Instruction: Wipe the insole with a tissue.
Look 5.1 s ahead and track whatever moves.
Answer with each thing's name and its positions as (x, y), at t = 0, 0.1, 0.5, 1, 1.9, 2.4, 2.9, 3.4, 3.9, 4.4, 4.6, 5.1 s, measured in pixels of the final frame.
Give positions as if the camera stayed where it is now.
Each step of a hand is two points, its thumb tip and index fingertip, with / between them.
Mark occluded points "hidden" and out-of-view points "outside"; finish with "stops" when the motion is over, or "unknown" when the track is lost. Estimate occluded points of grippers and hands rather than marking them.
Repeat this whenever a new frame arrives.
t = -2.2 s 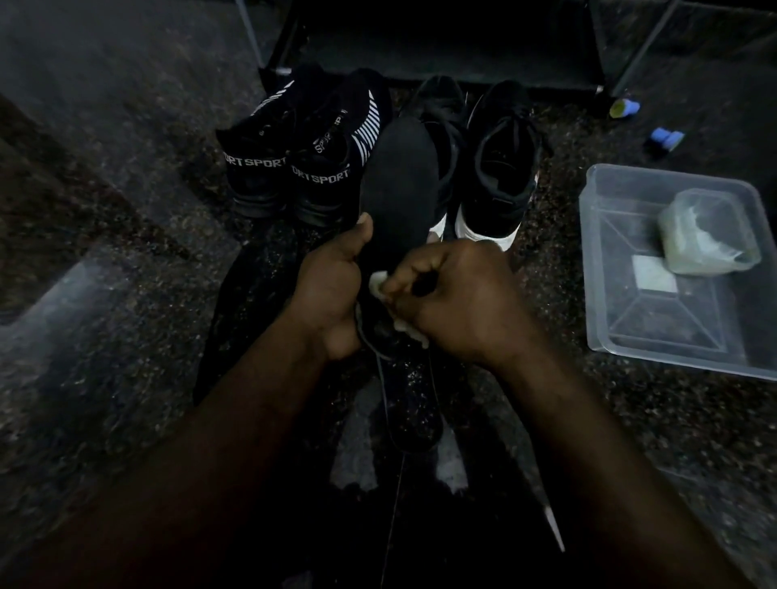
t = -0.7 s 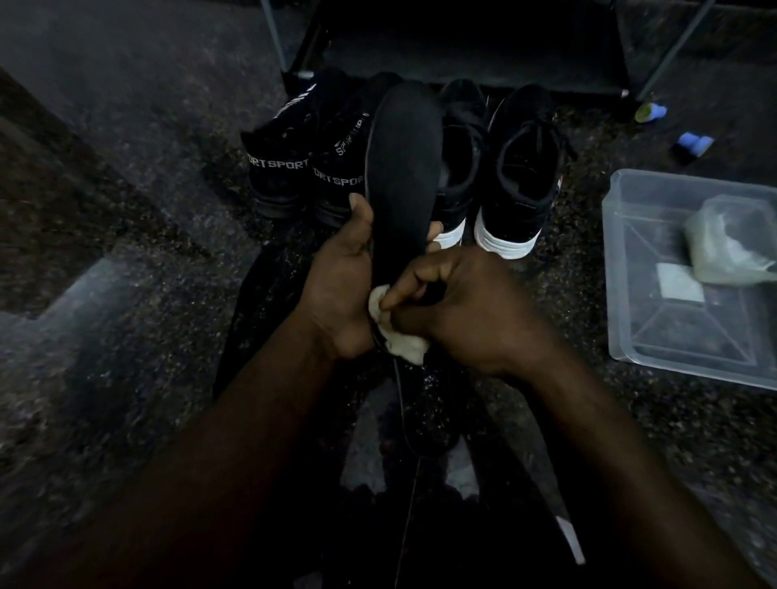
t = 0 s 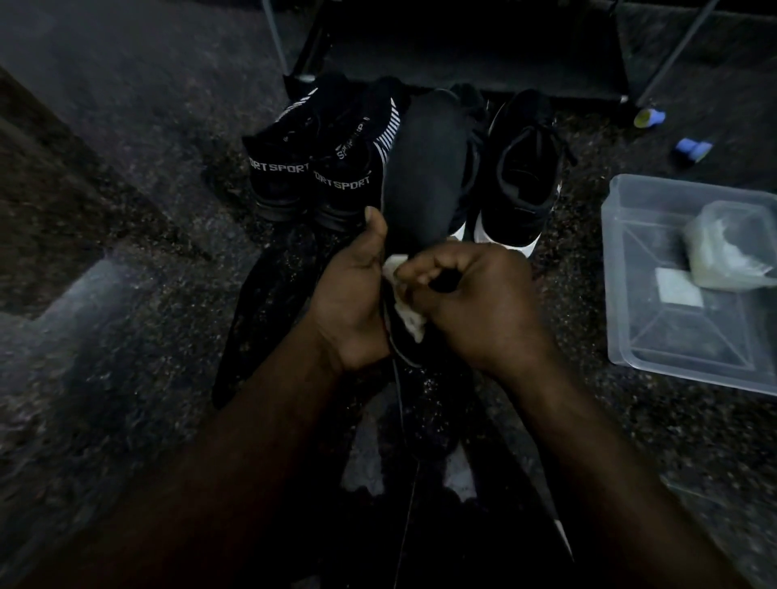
black insole: (420, 221) (402, 222) (438, 215) (433, 219) (397, 232) (393, 232) (415, 242) (410, 233) (406, 232) (404, 237) (419, 235) (395, 234)
crumpled white tissue: (403, 299) (391, 326) (429, 266) (424, 277) (402, 333) (394, 341) (416, 334) (413, 344) (420, 322) (461, 298) (441, 280) (397, 372)
left hand: (381, 214)/(463, 251) (363, 208)/(446, 240) (395, 212)/(478, 241) (390, 211)/(469, 236) (360, 203)/(443, 241) (356, 205)/(437, 235) (378, 215)/(459, 248) (370, 213)/(448, 252) (367, 211)/(446, 250) (370, 216)/(451, 247) (386, 223)/(464, 248) (362, 216)/(439, 244)
right hand: (405, 282)/(400, 278) (392, 308)/(387, 303) (436, 256)/(433, 257) (423, 262)/(424, 268) (399, 314)/(396, 310) (390, 321)/(385, 315) (408, 314)/(403, 311) (406, 330)/(403, 322) (414, 309)/(412, 305) (457, 284)/(457, 274) (443, 265)/(444, 262) (380, 353)/(379, 344)

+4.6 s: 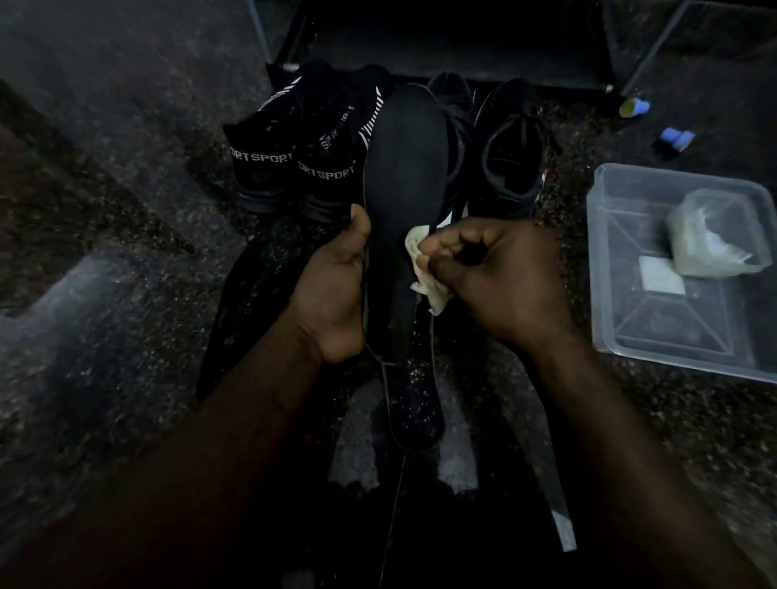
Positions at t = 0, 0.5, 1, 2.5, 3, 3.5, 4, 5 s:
black insole: (398, 221) (375, 221) (413, 245) (534, 379) (503, 396) stops
black insole with white specks: (412, 389) (412, 389) (412, 389) (412, 389) (412, 389) (448, 375) (321, 416) (70, 272)
crumpled white tissue: (425, 270) (380, 361) (428, 251) (553, 281) (491, 311) (461, 295) (416, 183) (301, 71)
left hand: (369, 212)/(448, 237) (345, 205)/(424, 234) (398, 234)/(454, 246) (506, 337)/(497, 334) (413, 256)/(381, 252) (410, 263)/(405, 268) (361, 128)/(417, 168) (291, 71)/(388, 89)
right hand: (427, 254)/(428, 251) (363, 343)/(362, 334) (431, 234)/(432, 229) (572, 264)/(541, 260) (488, 308)/(493, 308) (458, 278)/(468, 286) (409, 172)/(419, 176) (314, 92)/(309, 87)

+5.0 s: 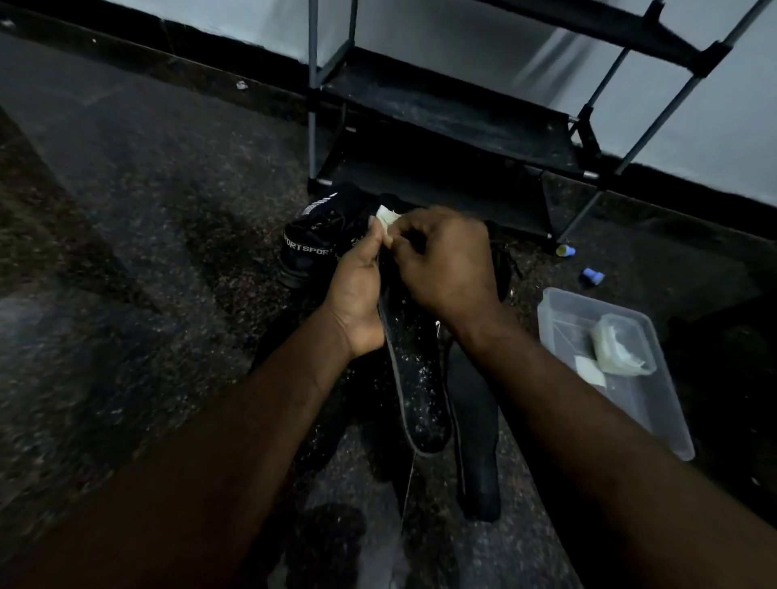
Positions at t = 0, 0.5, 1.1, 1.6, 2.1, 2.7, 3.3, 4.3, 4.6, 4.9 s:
black insole with white specks: (413, 338) (456, 397) (465, 404) (447, 405) (464, 398) (470, 415) (456, 407) (452, 401) (449, 401) (446, 404)
crumpled white tissue: (387, 221) (441, 289) (450, 306) (436, 303) (454, 308) (456, 323) (463, 325) (450, 317) (437, 318) (430, 317)
left hand: (379, 219)/(431, 234) (428, 289)/(465, 300) (433, 307)/(468, 317) (422, 299)/(455, 317) (440, 305)/(480, 322) (442, 326)/(481, 337) (432, 319)/(466, 337) (427, 314)/(468, 333) (424, 313)/(468, 333) (422, 313)/(459, 328)
right hand: (394, 233)/(389, 229) (452, 301)/(449, 286) (458, 323)/(451, 304) (437, 327)/(428, 307) (467, 322)/(460, 307) (466, 335)/(463, 321) (471, 333)/(468, 323) (455, 333)/(450, 314) (443, 336)/(438, 316) (437, 338)/(430, 320)

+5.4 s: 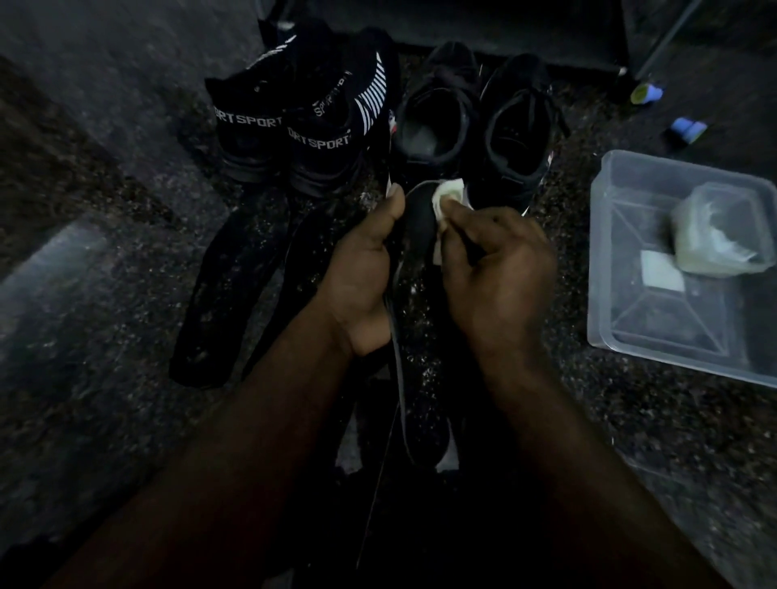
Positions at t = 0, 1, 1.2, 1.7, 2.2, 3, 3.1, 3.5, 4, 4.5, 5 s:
crumpled white tissue: (447, 200) (451, 200) (409, 200) (444, 199) (409, 201) (406, 225) (398, 228) (424, 222) (424, 224) (426, 211) (440, 252)
left hand: (400, 197)/(462, 217) (400, 196)/(458, 215) (399, 199)/(457, 221) (400, 193)/(464, 217) (397, 197)/(449, 218) (372, 195)/(446, 225) (364, 192)/(433, 221) (371, 189)/(440, 225) (387, 199)/(436, 225) (409, 197)/(449, 225) (383, 195)/(442, 242)
right hand: (454, 222)/(451, 197) (456, 223)/(454, 195) (417, 237)/(408, 208) (451, 226)/(446, 194) (424, 235)/(414, 202) (413, 236)/(409, 222) (405, 237)/(402, 222) (425, 234)/(421, 225) (429, 231)/(424, 226) (430, 222)/(425, 217) (442, 249)/(441, 250)

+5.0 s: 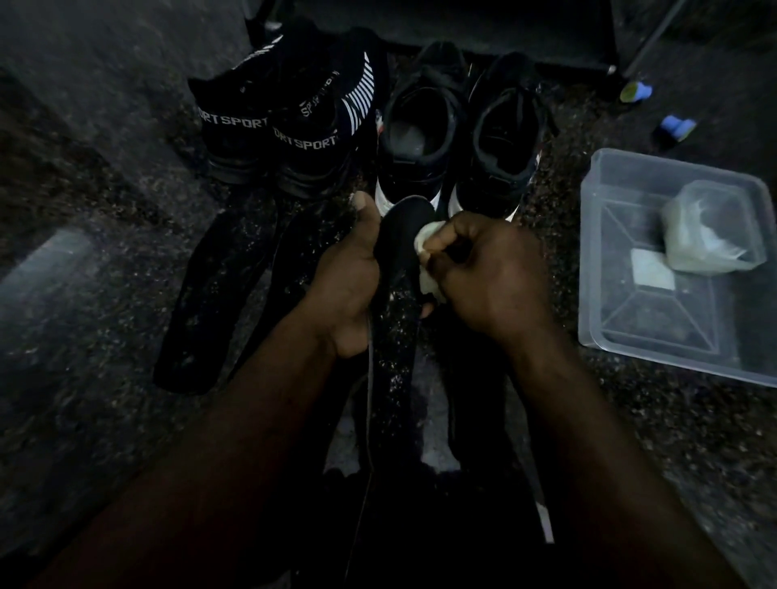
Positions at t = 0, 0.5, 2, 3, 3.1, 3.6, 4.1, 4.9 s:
black insole with white specks: (397, 334) (404, 339) (399, 332) (398, 334) (397, 334) (389, 329) (407, 294) (393, 296)
crumpled white tissue: (427, 253) (443, 225) (409, 226) (433, 230) (418, 232) (428, 245) (451, 228) (414, 266)
left hand: (369, 196)/(430, 242) (382, 200)/(443, 239) (371, 196)/(425, 226) (370, 199)/(429, 232) (371, 201)/(423, 234) (353, 197)/(419, 230) (370, 199)/(450, 238) (375, 193)/(462, 244)
right hand: (430, 249)/(429, 251) (441, 230)/(443, 227) (417, 237)/(410, 229) (435, 232)/(429, 229) (422, 242)/(415, 235) (431, 243)/(428, 238) (445, 229)/(447, 229) (409, 234)/(413, 254)

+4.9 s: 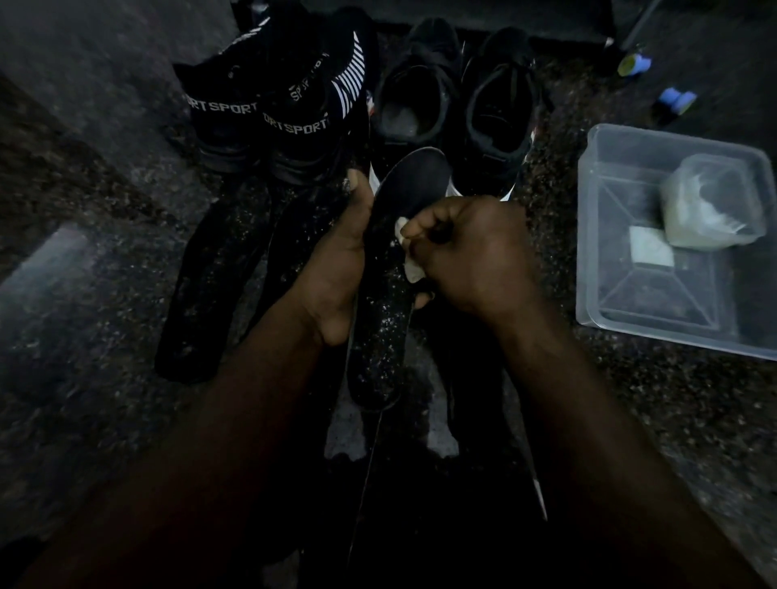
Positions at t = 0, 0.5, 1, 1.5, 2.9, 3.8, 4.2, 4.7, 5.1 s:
black insole with white specks: (387, 279) (392, 275) (388, 274) (395, 275) (397, 276) (405, 276) (385, 302) (391, 286) (391, 280)
crumpled white tissue: (408, 249) (409, 241) (403, 230) (419, 235) (404, 224) (427, 216) (397, 281) (400, 262) (404, 266)
left hand: (366, 175)/(456, 224) (360, 173)/(445, 228) (358, 169)/(432, 237) (364, 172)/(434, 233) (381, 171)/(436, 229) (392, 178)/(442, 219) (377, 178)/(426, 246) (376, 169)/(422, 254) (377, 178)/(431, 236)
right hand: (402, 216)/(407, 236) (407, 216)/(414, 236) (406, 207)/(407, 223) (419, 213)/(421, 223) (411, 204)/(411, 216) (433, 194)/(433, 205) (384, 246)/(389, 256) (395, 233)/(402, 249) (396, 243)/(408, 261)

